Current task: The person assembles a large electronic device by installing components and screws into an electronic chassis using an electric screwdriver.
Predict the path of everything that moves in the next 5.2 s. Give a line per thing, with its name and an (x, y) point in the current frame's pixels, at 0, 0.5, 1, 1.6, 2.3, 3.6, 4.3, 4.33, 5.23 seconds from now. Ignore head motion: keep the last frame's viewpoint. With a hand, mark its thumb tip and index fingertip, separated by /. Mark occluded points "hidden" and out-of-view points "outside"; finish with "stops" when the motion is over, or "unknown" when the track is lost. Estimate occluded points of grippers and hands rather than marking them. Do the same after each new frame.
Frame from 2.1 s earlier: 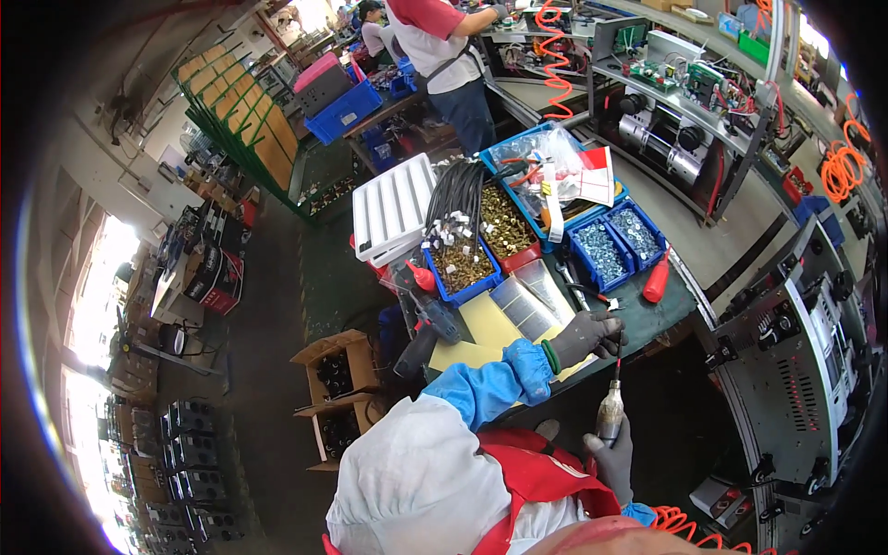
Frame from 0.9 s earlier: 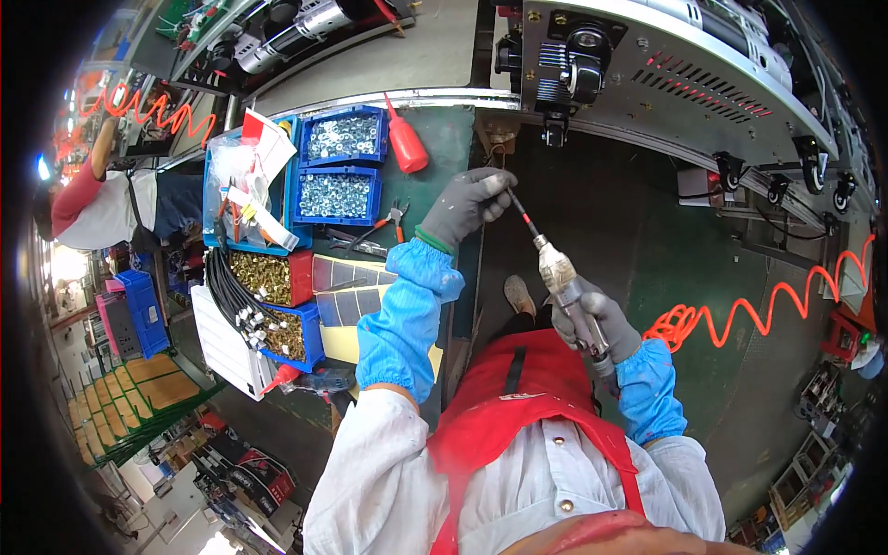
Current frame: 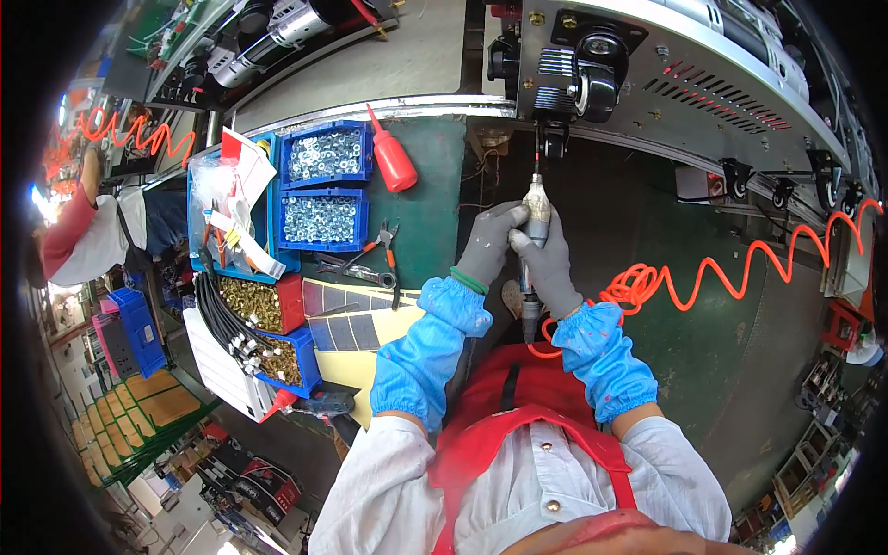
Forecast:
silver pneumatic screwdriver: (536, 226) (529, 224) (524, 219) (531, 221) (610, 186) (569, 124) (587, 202) (584, 213) (552, 223)
left hand: (523, 210)/(534, 208) (516, 211)/(527, 206) (509, 207)/(521, 203) (517, 208)/(528, 205) (514, 124)/(520, 122) (474, 75)/(472, 75) (505, 120)/(505, 116) (508, 130)/(508, 126) (538, 136)/(536, 116)
right hand: (515, 235)/(542, 202) (505, 234)/(535, 202) (501, 229)/(526, 201) (509, 231)/(536, 199) (609, 216)/(614, 165) (572, 147)/(596, 127) (590, 212)/(586, 187) (595, 233)/(581, 198) (526, 239)/(561, 199)

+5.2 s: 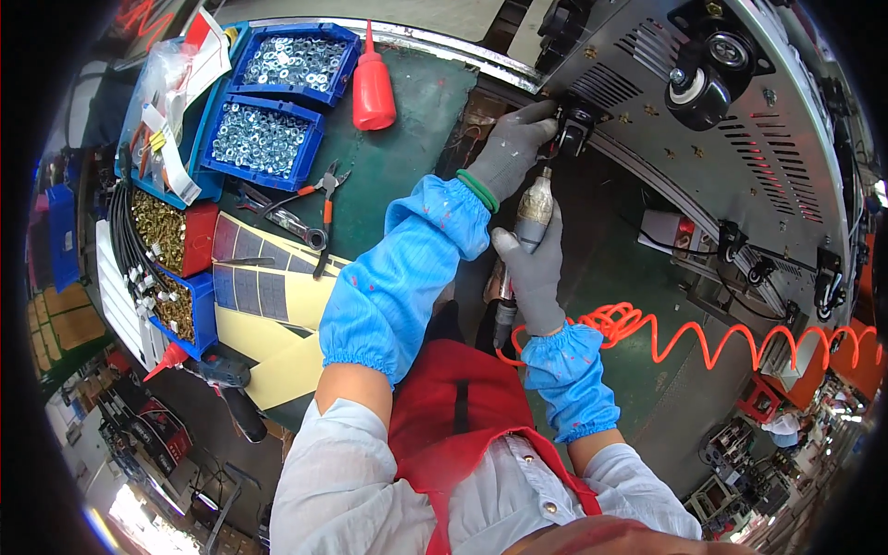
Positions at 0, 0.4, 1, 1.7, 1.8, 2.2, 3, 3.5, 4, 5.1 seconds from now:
silver pneumatic screwdriver: (531, 225) (531, 220) (523, 214) (533, 216) (534, 215) (532, 212) (538, 222) (580, 308) (597, 272) (549, 172)
black swivel caster wheel: (572, 133) (569, 127) (569, 127) (569, 127) (569, 127) (569, 127) (569, 127) (569, 127) (582, 116) hidden
left hand: (552, 124)/(555, 103) (530, 208)/(534, 204) (512, 211)/(520, 204) (524, 208)/(534, 200) (526, 207)/(534, 200) (524, 201)/(531, 195) (517, 171)/(522, 170) (529, 129)/(534, 135) (590, 118)/(594, 124) (605, 163)/(603, 158)
right hand: (498, 234)/(548, 201) (504, 231)/(536, 196) (489, 229)/(519, 202) (497, 236)/(541, 201) (501, 236)/(540, 202) (501, 225)/(537, 196) (509, 243)/(541, 207) (568, 339)/(577, 291) (588, 295)/(596, 265) (577, 204)/(583, 174)

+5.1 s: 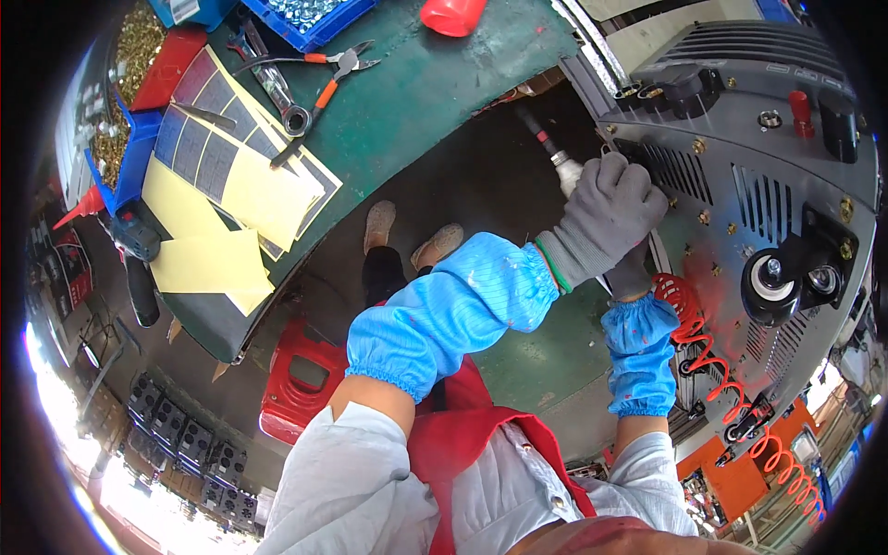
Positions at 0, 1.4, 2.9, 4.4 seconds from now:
silver pneumatic screwdriver: (569, 175) (519, 327) (522, 237) (518, 233)
left hand: (642, 210)/(645, 205) (513, 155)/(515, 164) (533, 227)/(541, 207) (530, 224)/(524, 185)
right hand: (578, 220)/(599, 196) (491, 370)/(530, 298) (493, 244)/(541, 220) (496, 238)/(528, 214)

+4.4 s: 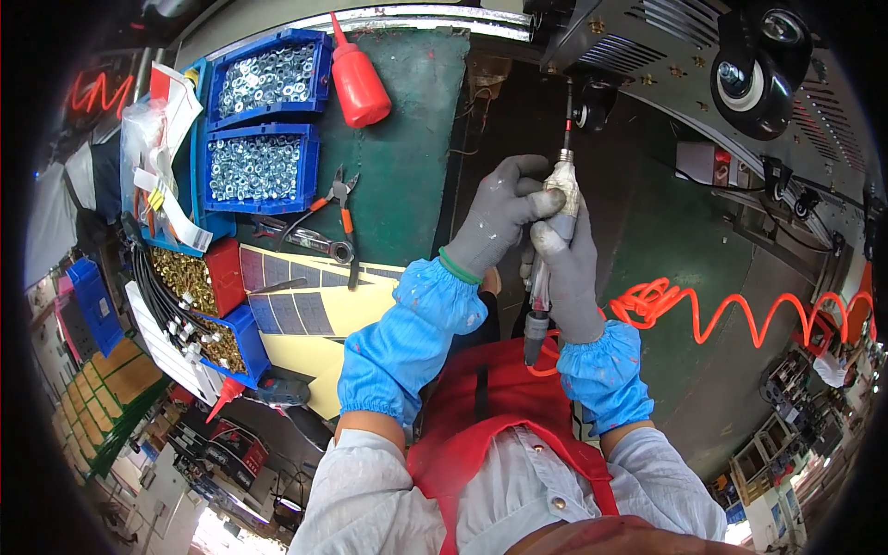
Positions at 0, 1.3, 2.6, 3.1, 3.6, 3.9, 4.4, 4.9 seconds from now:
silver pneumatic screwdriver: (559, 208) (561, 204) (638, 247) (616, 230) (611, 218) (627, 233) (620, 223) (610, 212)
left hand: (558, 197)/(539, 166) (561, 191)/(542, 159) (607, 291)/(612, 304) (585, 221)/(579, 211) (620, 207)/(606, 206) (645, 209)/(625, 219) (634, 206)/(624, 216) (620, 199)/(616, 202)
right hand: (540, 227)/(559, 186) (537, 218)/(559, 180) (648, 290)/(617, 241) (602, 260)/(613, 203) (605, 242)/(609, 193) (668, 227)/(609, 221) (648, 225)/(600, 216) (611, 236)/(598, 191)

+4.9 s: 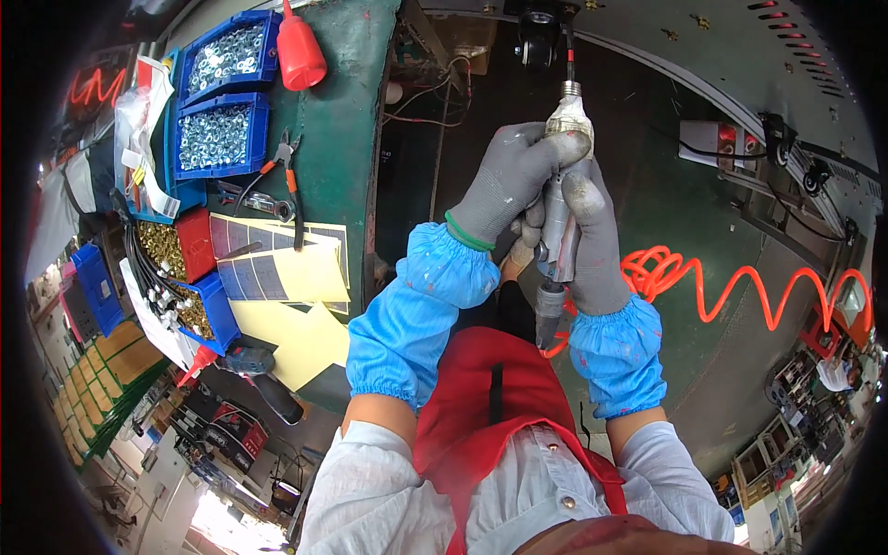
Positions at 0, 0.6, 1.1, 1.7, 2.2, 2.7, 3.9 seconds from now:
silver pneumatic screwdriver: (566, 160) (563, 158) (571, 163) (559, 280) (569, 291) (569, 294) (605, 259)
small brass screw: hidden hidden hidden (481, 129) (491, 162) (501, 155) (561, 94)
left hand: (574, 140)/(577, 151) (569, 137)/(573, 151) (556, 138)/(562, 151) (458, 109)/(484, 117) (504, 135)/(511, 143) (490, 129)/(514, 134) (560, 287)/(578, 232)
right hand: (563, 182)/(556, 140) (574, 162)/(547, 145) (551, 182)/(556, 138) (545, 331)/(554, 247) (570, 339)/(558, 262) (563, 337)/(562, 261) (637, 291)/(581, 250)

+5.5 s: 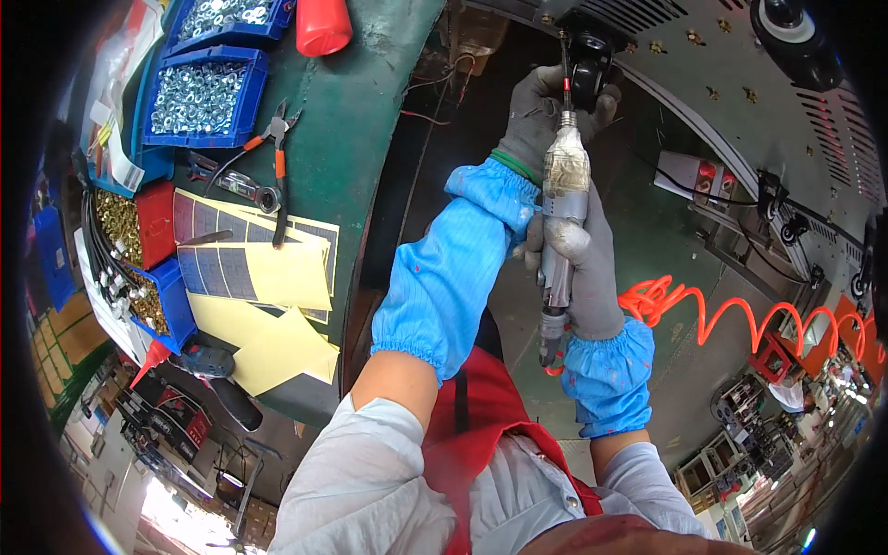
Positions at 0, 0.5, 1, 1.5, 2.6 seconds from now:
silver pneumatic screwdriver: (565, 191) (527, 177) (521, 169) (518, 168) (587, 193)
left hand: (556, 67)/(591, 64) (520, 84)/(551, 92) (490, 156)/(509, 168) (489, 149)/(511, 160) (569, 183)/(578, 195)
right hand: (560, 217)/(555, 171) (504, 203)/(536, 151) (492, 179)/(530, 141) (488, 178)/(532, 138) (569, 215)/(580, 161)

